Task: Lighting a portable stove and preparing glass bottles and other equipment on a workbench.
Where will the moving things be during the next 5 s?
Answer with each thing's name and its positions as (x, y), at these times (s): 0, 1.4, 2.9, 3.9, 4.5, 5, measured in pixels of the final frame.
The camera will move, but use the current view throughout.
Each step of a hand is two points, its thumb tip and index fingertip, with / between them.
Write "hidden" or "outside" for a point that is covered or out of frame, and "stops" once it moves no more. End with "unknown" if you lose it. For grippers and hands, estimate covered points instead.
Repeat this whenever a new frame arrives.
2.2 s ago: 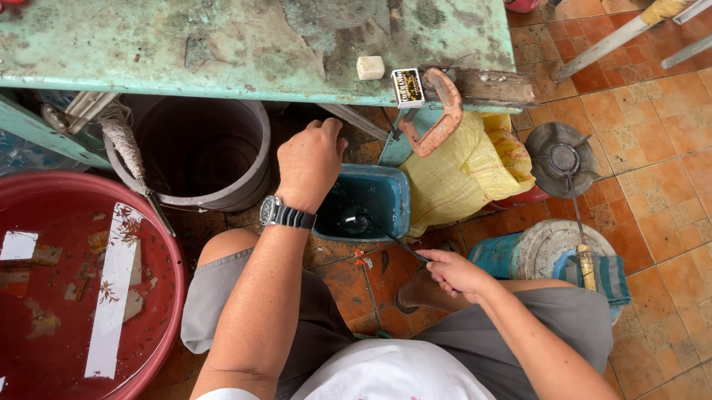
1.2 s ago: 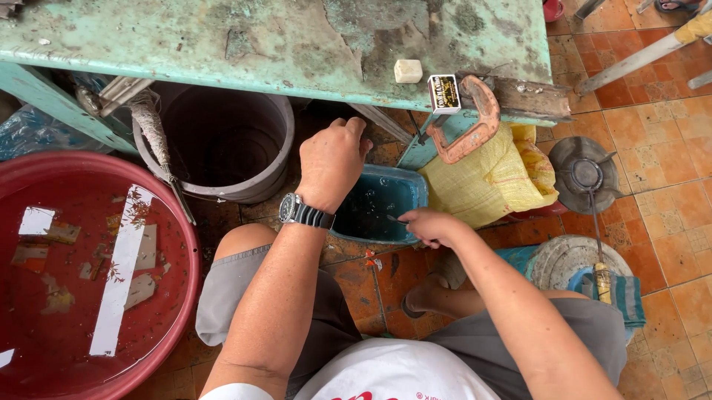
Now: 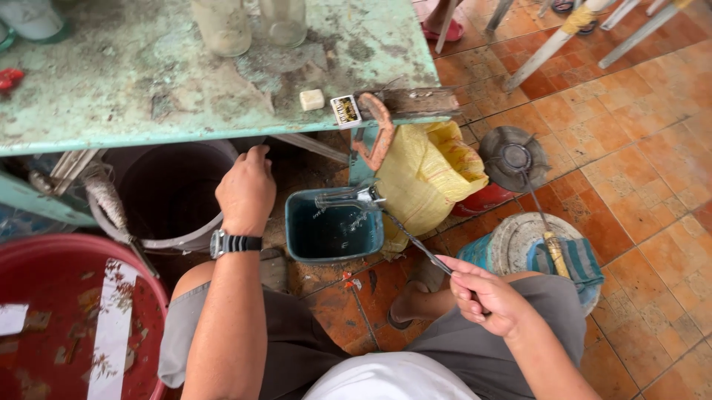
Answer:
black twisted wire hook: (418, 244) (471, 184) (205, 98) (177, 66) stops
left hand: (263, 162)/(264, 148) (297, 179)/(292, 165) (305, 179)/(297, 176) (274, 175)/(263, 162) (287, 179)/(281, 165) (301, 191)/(290, 180)
right hand: (454, 277)/(439, 258) (484, 229)/(478, 202) (276, 133)/(266, 122) (346, 226)/(339, 216) (331, 236)/(329, 226) (335, 228)/(339, 234)

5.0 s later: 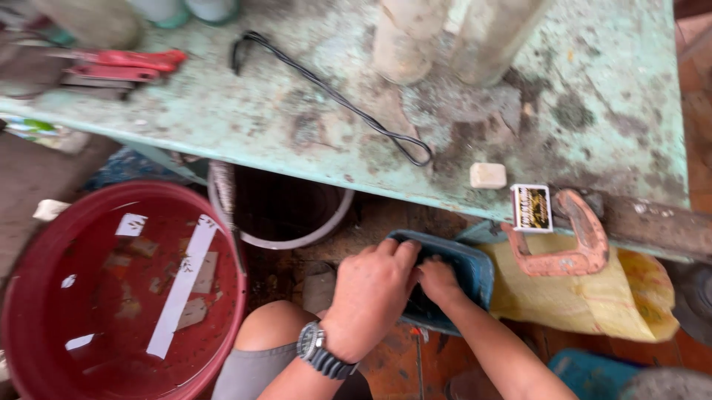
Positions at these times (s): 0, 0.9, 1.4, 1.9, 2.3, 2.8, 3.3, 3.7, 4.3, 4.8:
cut clear glass bottle neck: hidden (454, 274) (501, 302) outside hidden hidden hidden hidden hidden hidden
left hand: (416, 274)/(409, 257) (411, 269)/(396, 259) (412, 281)/(400, 268) (414, 282)/(408, 266) (423, 284)/(411, 270) (403, 279)/(395, 267) (388, 287)/(379, 272) (382, 291)/(374, 272) (376, 282)/(363, 265) (390, 276)/(374, 255)
right hand: (421, 273)/(422, 279) (457, 292)/(456, 287) (492, 326)/(493, 322) outside/(710, 321) (645, 283)/(650, 266) (476, 303)/(474, 294) (417, 306)/(420, 292) (409, 306)/(404, 285) (419, 300)/(405, 287) (427, 301)/(426, 267)

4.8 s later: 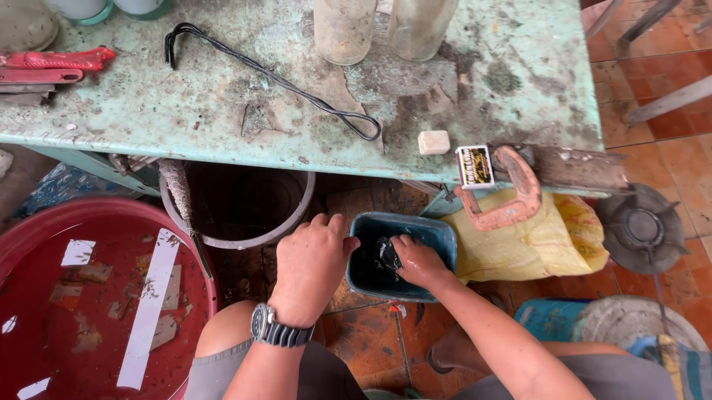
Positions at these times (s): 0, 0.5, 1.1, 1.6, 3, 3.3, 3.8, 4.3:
cut clear glass bottle neck: (388, 253) (427, 244) (501, 246) (636, 214) hidden hidden hidden hidden
left hand: (357, 245)/(339, 227) (363, 241)/(347, 223) (366, 246)/(354, 227) (369, 249)/(356, 231) (353, 250)/(341, 227) (347, 253)/(334, 234) (340, 247)/(331, 225) (338, 243)/(329, 223)
right hand: (399, 271)/(394, 240) (419, 266)/(439, 225) (497, 261)/(536, 231) (632, 217)/(692, 212) (397, 270)/(387, 251) (400, 281)/(391, 263) (406, 275)/(402, 267) (408, 284)/(395, 259)

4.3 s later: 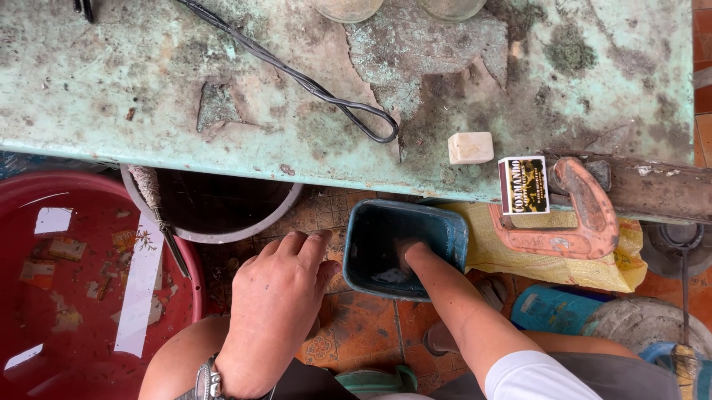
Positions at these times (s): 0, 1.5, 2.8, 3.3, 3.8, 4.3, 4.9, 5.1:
cut clear glass bottle neck: hidden (414, 265) (641, 230) hidden hidden hidden hidden hidden
left hand: (331, 266)/(321, 242) (348, 275)/(339, 257) (379, 278)/(370, 263) (381, 276)/(373, 262) (385, 281)/(375, 267) (369, 285)/(362, 271) (348, 290)/(337, 279) (345, 292)/(338, 280)
right hand: (407, 276)/(395, 247) (419, 284)/(425, 235) (634, 236)/(645, 220) (622, 228)/(616, 206) (643, 257)/(636, 248) (440, 286)/(435, 264) (391, 260)/(386, 231) (386, 259)/(376, 229)

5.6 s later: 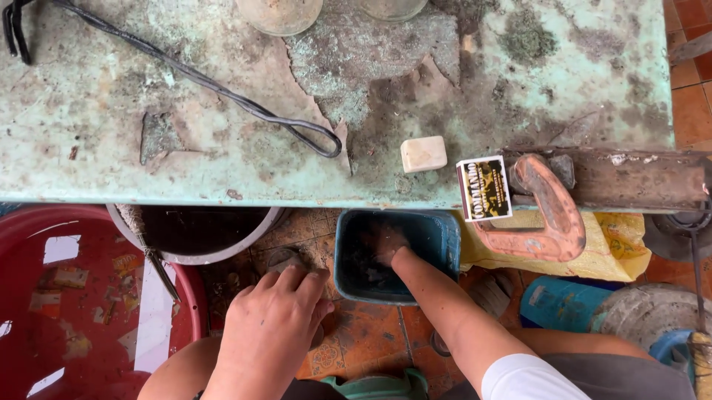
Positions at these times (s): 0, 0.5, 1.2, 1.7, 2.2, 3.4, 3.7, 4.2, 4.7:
cut clear glass bottle neck: hidden hidden (387, 251) (429, 266) (508, 285) hidden hidden hidden hidden
left hand: (324, 303)/(320, 278) (328, 301)/(322, 275) (340, 291)/(327, 276) (346, 290)/(333, 275) (349, 296)/(338, 279) (354, 287)/(342, 273) (342, 289)/(330, 274) (325, 302)/(313, 288) (321, 306)/(315, 275)
right hand: (374, 266)/(362, 229) (383, 240)/(382, 240) (395, 267)/(398, 263) (430, 285)/(442, 281) (529, 295)/(538, 295) (500, 272)/(495, 275) (404, 276)/(403, 250) (360, 259)/(352, 241) (363, 255)/(361, 241)

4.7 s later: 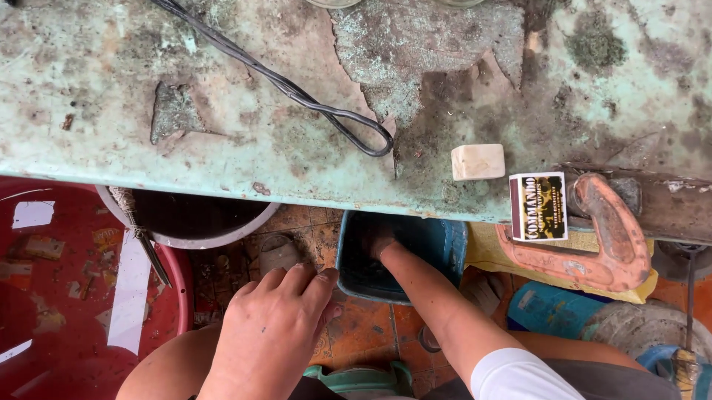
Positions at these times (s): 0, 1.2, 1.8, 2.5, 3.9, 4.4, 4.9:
cut clear glass bottle neck: hidden hidden (421, 283) (584, 342) hidden hidden hidden
left hand: (333, 308)/(329, 276) (354, 310)/(349, 284) (367, 315)/(366, 282) (370, 307)/(366, 278) (369, 306)/(364, 287) (355, 319)/(352, 292) (344, 315)/(343, 281)
right hand: (358, 249)/(358, 234) (377, 276)/(376, 245) (408, 306)/(436, 259) (567, 361)/(614, 328) (425, 264)/(420, 241) (389, 262)/(381, 238) (386, 259)/(393, 253)

